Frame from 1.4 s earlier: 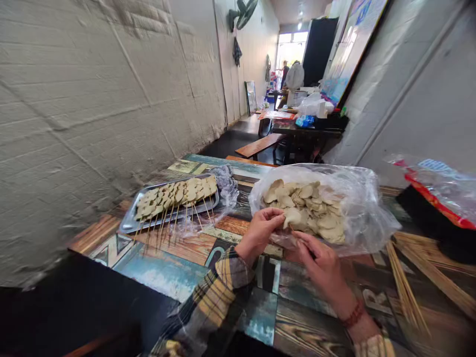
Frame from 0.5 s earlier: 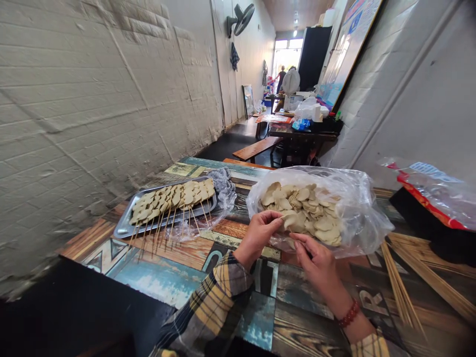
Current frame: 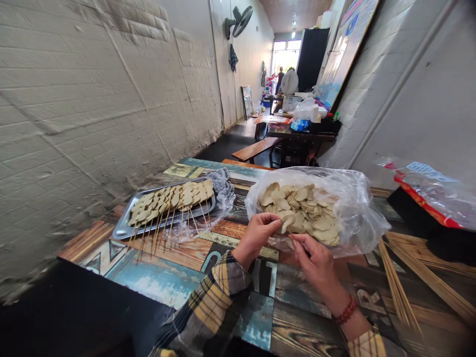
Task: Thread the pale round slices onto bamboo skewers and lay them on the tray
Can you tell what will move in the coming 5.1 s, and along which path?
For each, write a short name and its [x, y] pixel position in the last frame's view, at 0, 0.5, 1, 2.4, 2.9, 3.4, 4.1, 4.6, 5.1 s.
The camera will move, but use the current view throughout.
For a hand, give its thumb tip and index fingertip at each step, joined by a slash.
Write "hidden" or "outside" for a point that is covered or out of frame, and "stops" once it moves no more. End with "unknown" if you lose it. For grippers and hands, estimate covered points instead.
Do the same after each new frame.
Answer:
bamboo skewer: [286, 235] [288, 235] [286, 233] hidden [309, 226] [307, 229] [288, 241] stops
pale round slice: [289, 223] [290, 227] [288, 219] hidden [306, 218] [303, 223] [286, 237] stops
left hand: [288, 221]/[285, 226] [290, 221]/[289, 224] [288, 216]/[280, 227] [284, 223]/[286, 224] [285, 226]/[287, 227] [279, 211]/[269, 209] [273, 212]/[269, 210] [274, 214]/[271, 211] [276, 217]/[274, 215]

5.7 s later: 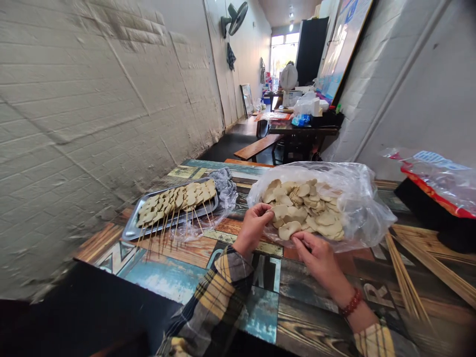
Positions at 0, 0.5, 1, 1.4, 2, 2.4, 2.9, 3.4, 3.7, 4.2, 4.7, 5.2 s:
bamboo skewer: [290, 233] [288, 234] [288, 234] [289, 232] [290, 233] [291, 231] [291, 232] [289, 234] [286, 231] [288, 232] [295, 228] [317, 219]
pale round slice: [289, 230] [288, 230] [288, 231] [289, 229] [291, 229] [291, 228] [289, 230] [286, 232] [281, 224] [284, 225] [293, 226] [315, 214]
pale round slice: [279, 211] [278, 213] [278, 214] [283, 213] [286, 213] [287, 215] [288, 214] [286, 218] [277, 213] [283, 215] [292, 215] [312, 205]
left hand: [277, 213]/[274, 213] [277, 212]/[271, 213] [277, 212]/[269, 214] [281, 212]/[274, 215] [281, 215]/[276, 216] [284, 213]/[281, 214] [290, 220]/[283, 216] [288, 217]/[287, 220] [279, 210]/[278, 215] [283, 213]/[283, 217] [288, 214]/[288, 214] [283, 218]/[287, 215]
right hand: [293, 238]/[290, 246] [292, 239]/[288, 245] [293, 239]/[288, 244] [293, 238]/[289, 245] [293, 238]/[290, 245] [294, 233]/[293, 244] [294, 232]/[295, 245] [291, 234]/[291, 247] [289, 237]/[285, 243] [292, 236]/[289, 245] [300, 231]/[298, 242] [321, 220]/[315, 230]

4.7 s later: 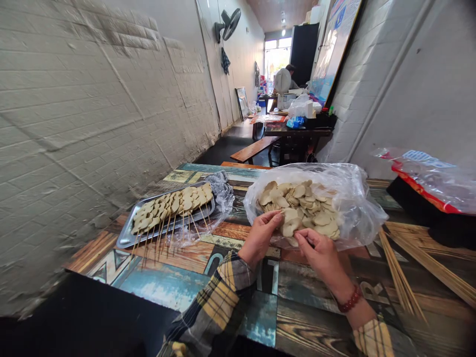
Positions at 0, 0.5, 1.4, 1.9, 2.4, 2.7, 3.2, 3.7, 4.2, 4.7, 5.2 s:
bamboo skewer: [292, 230] [314, 219] [294, 230] [283, 241] stops
pale round slice: [290, 228] [311, 215] [290, 229] [281, 241] stops
pale round slice: [289, 217] [308, 206] [288, 218] [278, 231] stops
left hand: [284, 216]/[285, 216] [281, 220]/[284, 216] [269, 210]/[265, 208] [264, 210]/[262, 207] [264, 210]/[263, 208] [265, 213]/[266, 211] [268, 214]/[267, 213] [266, 211]/[264, 210] [265, 210]/[263, 213] [268, 212]/[266, 217] [266, 211]/[266, 212]
right hand: [297, 233]/[295, 244] [317, 221]/[312, 231] [298, 234]/[297, 244] [288, 246]/[288, 256] [289, 246]/[288, 255] [289, 245]/[288, 255] [287, 243]/[288, 255] [288, 244]/[287, 253] stops

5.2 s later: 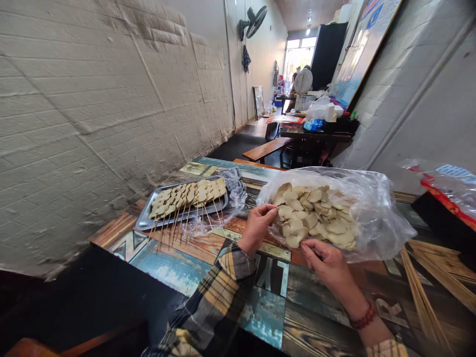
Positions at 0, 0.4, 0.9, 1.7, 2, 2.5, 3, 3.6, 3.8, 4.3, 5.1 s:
pale round slice: [295, 239] [295, 239] [295, 238] [295, 236] [297, 235] [294, 236] [288, 234] [287, 233] [288, 232] [288, 233] [292, 231]
left hand: [280, 210]/[280, 212] [280, 212]/[281, 213] [283, 211]/[282, 214] [288, 213]/[284, 217] [290, 217]/[285, 218] [288, 214]/[285, 218] [284, 211]/[281, 218] [283, 211]/[279, 220] [285, 211]/[281, 219] [286, 212]/[281, 221] [284, 208]/[285, 211]

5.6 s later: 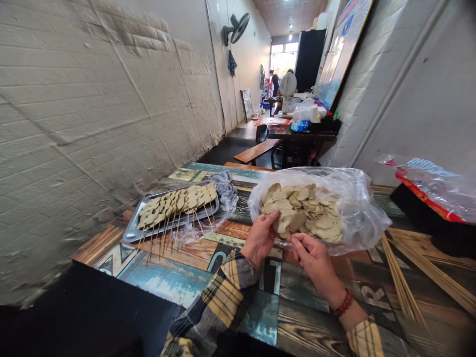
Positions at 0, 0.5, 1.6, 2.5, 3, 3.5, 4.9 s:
bamboo skewer: [287, 234] [289, 233] [287, 239] [293, 234] [315, 225] [331, 219] [328, 218]
pale round slice: [284, 227] [290, 226] [285, 234] [289, 230] [311, 221] [328, 213] [326, 213]
pale round slice: [285, 218] [289, 216] [283, 225] [285, 221] [308, 211] [324, 204] [323, 205]
pale round slice: [279, 209] [280, 210] [280, 214] [282, 211] [303, 200] [322, 193] [320, 193]
left hand: [283, 211]/[283, 212] [290, 215]/[287, 219] [278, 211]/[274, 216] [281, 214]/[274, 217] [282, 212]/[279, 212] [280, 218]/[283, 218] [283, 210]/[274, 205]
right hand: [290, 237]/[289, 247] [293, 236]/[292, 249] [288, 243]/[287, 252] [294, 236]/[294, 245] [318, 227]/[316, 237] [335, 222]/[329, 228] [332, 221]/[322, 227]

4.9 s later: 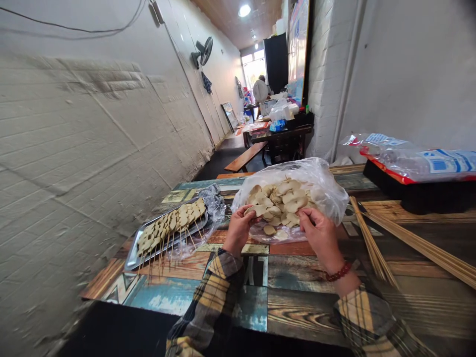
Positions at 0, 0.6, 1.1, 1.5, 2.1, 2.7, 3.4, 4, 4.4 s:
bamboo skewer: [297, 209] [294, 210] [294, 211] [294, 211] [292, 216] [293, 213] [291, 213] [271, 236] [271, 236]
pale round slice: [295, 205] [291, 207] [291, 207] [290, 208] [288, 211] [290, 209] [288, 209] [268, 236] [268, 237]
pale round slice: [291, 198] [287, 200] [288, 200] [287, 200] [285, 204] [286, 202] [285, 202] [263, 229] [263, 230]
pale round slice: [286, 188] [282, 191] [283, 191] [281, 192] [280, 195] [281, 194] [280, 193] [256, 222] [256, 223]
pale oval slice: hidden hidden hidden [268, 213] [252, 219] [266, 209] hidden hidden hidden
pale round slice: hidden hidden hidden hidden hidden hidden [257, 202] [247, 211] [248, 210]
left hand: [258, 211]/[253, 208] [270, 215]/[273, 216] [270, 216]/[272, 217] [267, 211]/[266, 216] [244, 207]/[248, 212] [263, 214]/[267, 207] [262, 208]/[257, 209] [244, 211]/[245, 211] [245, 212]/[245, 210]
right hand: [299, 211]/[296, 218] [296, 212]/[295, 221] [296, 212]/[294, 219] [296, 212]/[295, 221] [293, 215]/[295, 223] [293, 213]/[295, 222] [293, 214]/[293, 223] [272, 238]/[278, 247] [271, 240]/[277, 249]

